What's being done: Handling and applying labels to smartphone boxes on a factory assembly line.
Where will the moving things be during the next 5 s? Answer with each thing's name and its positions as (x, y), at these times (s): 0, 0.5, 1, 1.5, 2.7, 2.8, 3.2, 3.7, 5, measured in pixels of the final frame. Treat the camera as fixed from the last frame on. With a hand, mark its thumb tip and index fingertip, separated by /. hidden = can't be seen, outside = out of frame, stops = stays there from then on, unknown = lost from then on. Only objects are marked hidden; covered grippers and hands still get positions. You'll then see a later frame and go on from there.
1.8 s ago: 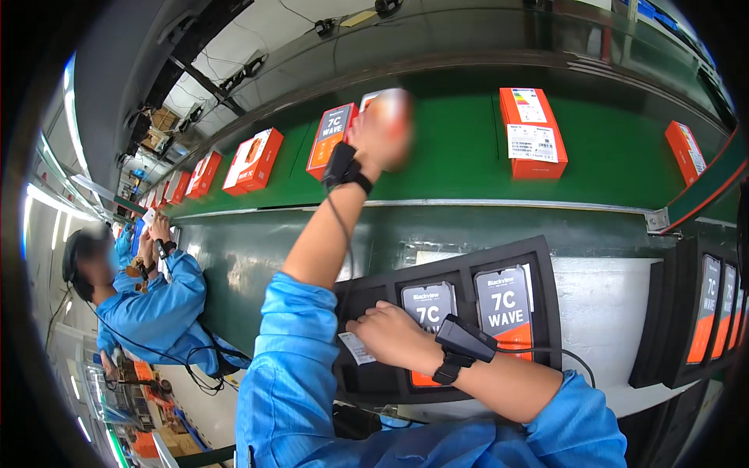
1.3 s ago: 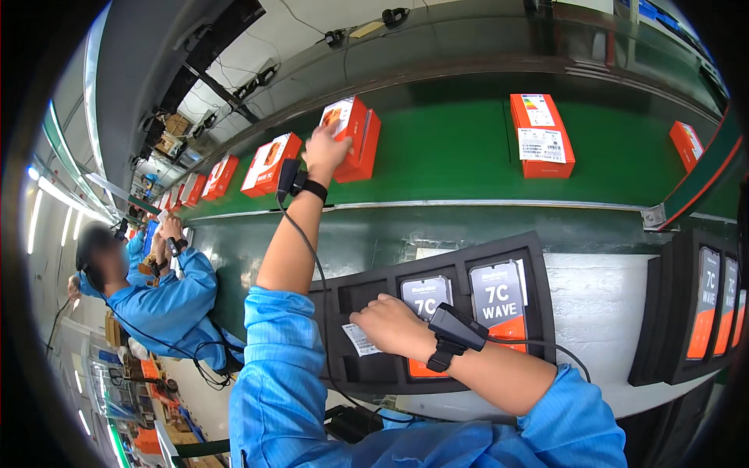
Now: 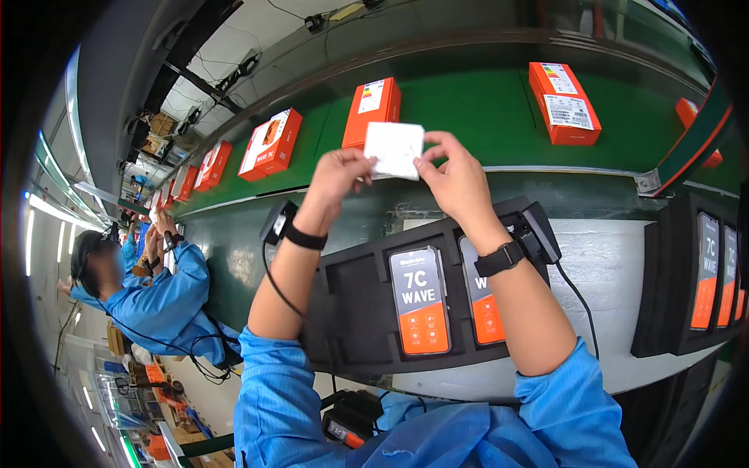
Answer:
phone in 7C WAVE sleeve: (419, 301) (419, 301) (424, 299) (261, 187) (285, 133) hidden hidden hidden hidden
orange phone box with lid: (275, 143) (275, 143) (275, 143) (275, 143) (332, 114) (299, 107) (305, 131) (305, 133) (325, 139)
white barcode label: (394, 150) (513, 112) stops
white barcode label: hidden hidden hidden (404, 303) (388, 300) (387, 300) (384, 299) (378, 297) (310, 149)
left hand: (374, 162)/(372, 170) (346, 241)/(362, 247) (406, 298)/(421, 297) (242, 185)/(253, 182) (337, 134)/(322, 108) (307, 124)/(291, 104) (304, 135)/(292, 118) (302, 133)/(290, 121) (371, 283)/(389, 271)
right hand: (418, 164)/(427, 147) (441, 156)/(438, 155) (412, 190)/(411, 188) (414, 291)/(409, 275) (404, 296)/(391, 283) (403, 295)/(392, 282) (400, 300)/(391, 287) (394, 290)/(391, 288) (393, 175)/(400, 167)

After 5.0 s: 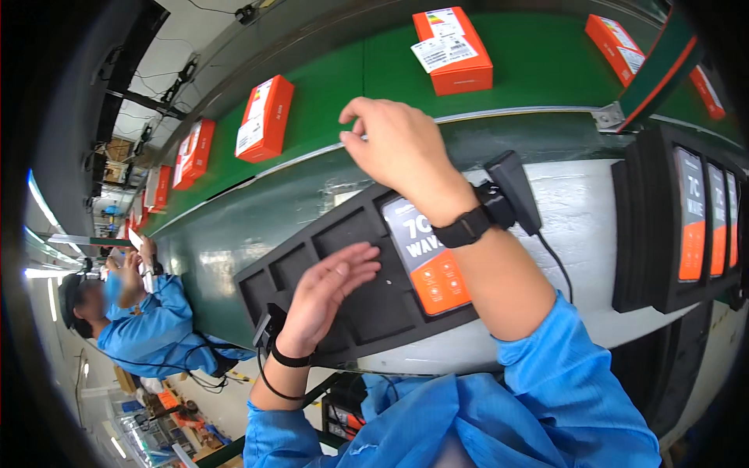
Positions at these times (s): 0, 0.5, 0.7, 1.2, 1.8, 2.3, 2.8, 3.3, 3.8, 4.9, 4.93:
phone in 7C WAVE sleeve: (426, 255) (439, 256) (390, 258) (216, 240) (180, 149) (191, 153) hidden hidden hidden hidden hidden
orange phone box with lid: (197, 152) (197, 152) (197, 152) (197, 152) (197, 152) (197, 152) (181, 142) (207, 147) (270, 276) stops
white barcode label: hidden hidden (436, 217) (426, 226) (390, 269) (356, 269) (364, 262) (362, 264) (348, 258) (215, 146) (217, 147)
black foam tray: (363, 281) (363, 281) (363, 281) (348, 290) (319, 277) (297, 271) (294, 271) (289, 282) (278, 298) hidden outside
left hand: (346, 262)/(365, 244) (423, 263)/(440, 262) (354, 268)/(375, 258) (202, 252)/(212, 237) (167, 153)/(170, 148) (214, 143)/(204, 145) (192, 152)/(181, 140) (212, 153)/(200, 140) (289, 251)/(300, 223) (204, 155)/(204, 138) (212, 162)/(211, 143)
right hand: (350, 137)/(356, 127) (344, 124)/(343, 123) (342, 126)/(342, 130) (459, 231)/(417, 184) (390, 264)/(393, 250) (354, 255)/(358, 245) (353, 258)/(362, 247) (357, 252)/(359, 243) (336, 255)/(344, 248) outside outside

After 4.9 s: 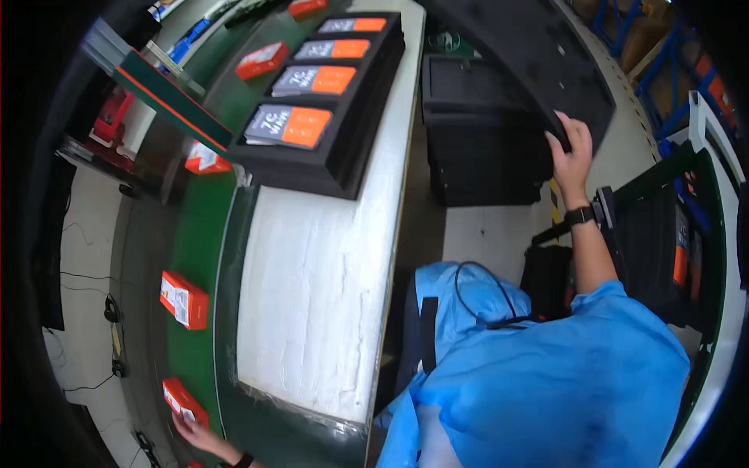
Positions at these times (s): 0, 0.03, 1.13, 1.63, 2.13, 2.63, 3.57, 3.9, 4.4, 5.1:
white barcode label: (179, 406) (176, 398) hidden hidden hidden hidden (173, 353) stops
black foam tray: (532, 58) (545, 71) (470, 226) (477, 220) (470, 219) (470, 219) hidden hidden hidden hidden
stack of black foam trays: (322, 99) (322, 99) (322, 99) (322, 99) (322, 99) (322, 99) (322, 99) (335, 107) (301, 218) (254, 430)
phone in 7C WAVE sleeve: (288, 125) (288, 125) (288, 125) (288, 125) (288, 125) (288, 125) (288, 125) (294, 134) (275, 281) outside
phone in 7C WAVE sleeve: (314, 80) (314, 80) (314, 80) (314, 80) (314, 80) (314, 80) (314, 80) (322, 84) (295, 204) (257, 432)
phone in 7C WAVE sleeve: (332, 49) (332, 49) (332, 49) (332, 49) (332, 49) (332, 49) (332, 49) (333, 49) (297, 155) (243, 360)
phone in 7C WAVE sleeve: (351, 25) (351, 25) (351, 25) (351, 25) (351, 25) (351, 25) (351, 25) (344, 25) (306, 113) (257, 269)
left hand: (182, 418)/(173, 413) (185, 412)/(175, 405) (371, 310)/(377, 291) (373, 309)/(378, 293) (373, 308)/(377, 293) (381, 286)/(387, 274) (254, 206)/(246, 201) (257, 178)/(253, 174) (222, 318)/(227, 306) outside
right hand: (552, 134)/(558, 115) (555, 155)/(561, 137) (495, 265)/(490, 254) (502, 260)/(495, 250) (493, 247)/(493, 240) (461, 288)/(461, 291) (457, 106)/(453, 103) (410, 15)/(405, 17) (402, 75)/(385, 80) (190, 274)/(179, 276)

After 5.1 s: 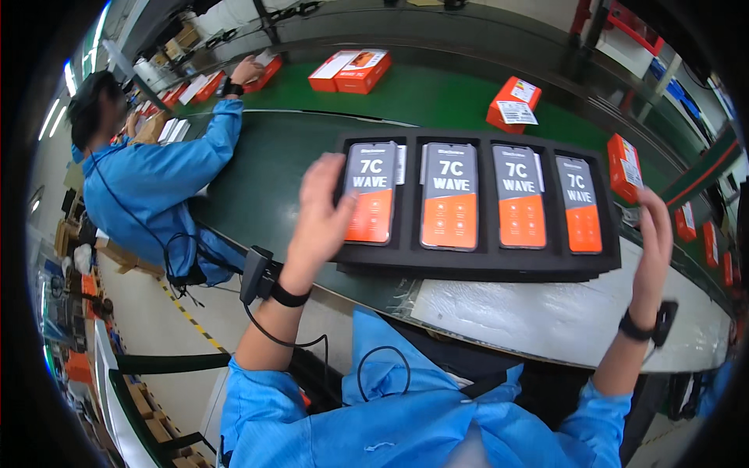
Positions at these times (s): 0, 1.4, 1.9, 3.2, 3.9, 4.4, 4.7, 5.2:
stack of black foam trays: (480, 205) (408, 222) stops
phone in 7C WAVE sleeve: (370, 193) (403, 179) (361, 122) hidden hidden hidden hidden hidden
orange phone box with lid: (363, 70) (363, 70) (363, 70) (384, 50) (358, 71) stops
white barcode label: hidden hidden (411, 142) (356, 150) (321, 117) (374, 85) (366, 74) (346, 75)
left hand: (345, 190)/(334, 153) (390, 153)/(385, 145) (339, 107)/(358, 110) (391, 55)/(389, 31) (361, 75)/(355, 55) (358, 48)/(364, 50) (365, 61)/(372, 67) (335, 57)/(337, 56)
right hand: (647, 214)/(641, 194) (460, 127)/(451, 129) (441, 124)/(439, 121) (359, 169)/(378, 132) (335, 121)/(339, 116) (392, 80)/(397, 73) (388, 77)/(386, 75) (373, 76)/(371, 74)

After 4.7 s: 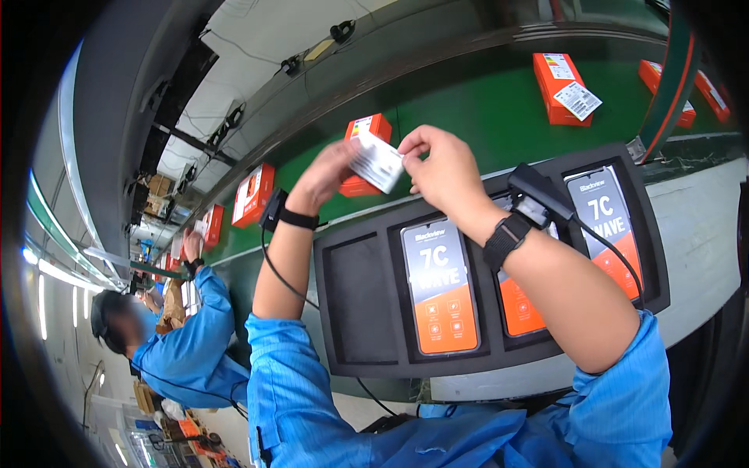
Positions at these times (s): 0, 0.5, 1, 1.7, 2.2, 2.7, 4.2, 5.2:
phone in 7C WAVE sleeve: (440, 285) (440, 285) (440, 285) (266, 228) (226, 210) (250, 182) hidden hidden
white barcode label: (377, 161) (353, 166) stops
white barcode label: hidden hidden hidden (387, 249) (370, 282) (334, 280) (329, 304) (250, 211)
left hand: (361, 142)/(372, 143) (323, 151)/(322, 148) (361, 292)/(361, 247) (227, 254)/(238, 238) (209, 216)/(212, 213) (255, 185)/(249, 184) (243, 190)/(249, 180) (240, 197)/(241, 194)
right hand: (409, 155)/(405, 153) (392, 164)/(387, 161) (347, 170)/(344, 164) (385, 276)/(372, 243) (362, 302)/(350, 262) (343, 305)/(322, 261) (309, 297)/(300, 284) (278, 231)/(277, 214)

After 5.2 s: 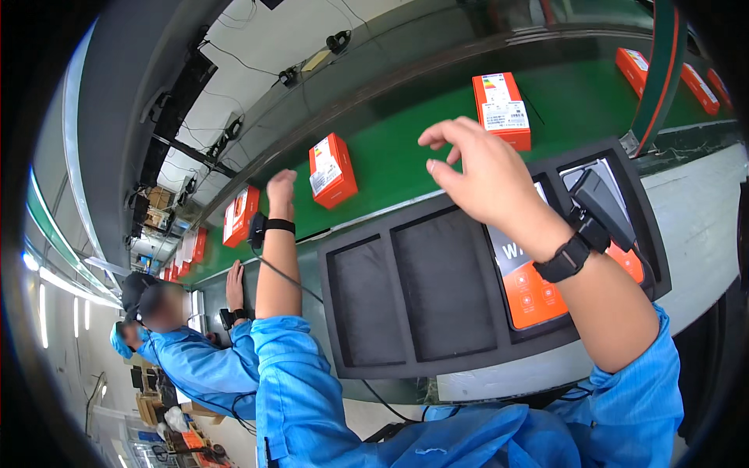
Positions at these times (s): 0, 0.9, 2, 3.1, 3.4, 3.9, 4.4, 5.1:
phone in 7C WAVE sleeve: (527, 267) (527, 267) (270, 223) (243, 209) (242, 209) (242, 214) (242, 218) hidden
white barcode label: hidden hidden (507, 241) (510, 263) (497, 271) hidden hidden (392, 279)
left hand: (293, 172)/(292, 170) (459, 206)/(451, 188) (245, 231)/(259, 219) (243, 220)/(239, 222) (248, 216)/(235, 216) (257, 195)/(248, 185) (264, 197)/(259, 195) (248, 216)/(238, 206)
right hand: (438, 168)/(434, 146) (460, 104)/(455, 97) (529, 256)/(517, 218) (513, 269)/(516, 244) (502, 278)/(503, 250) unknown

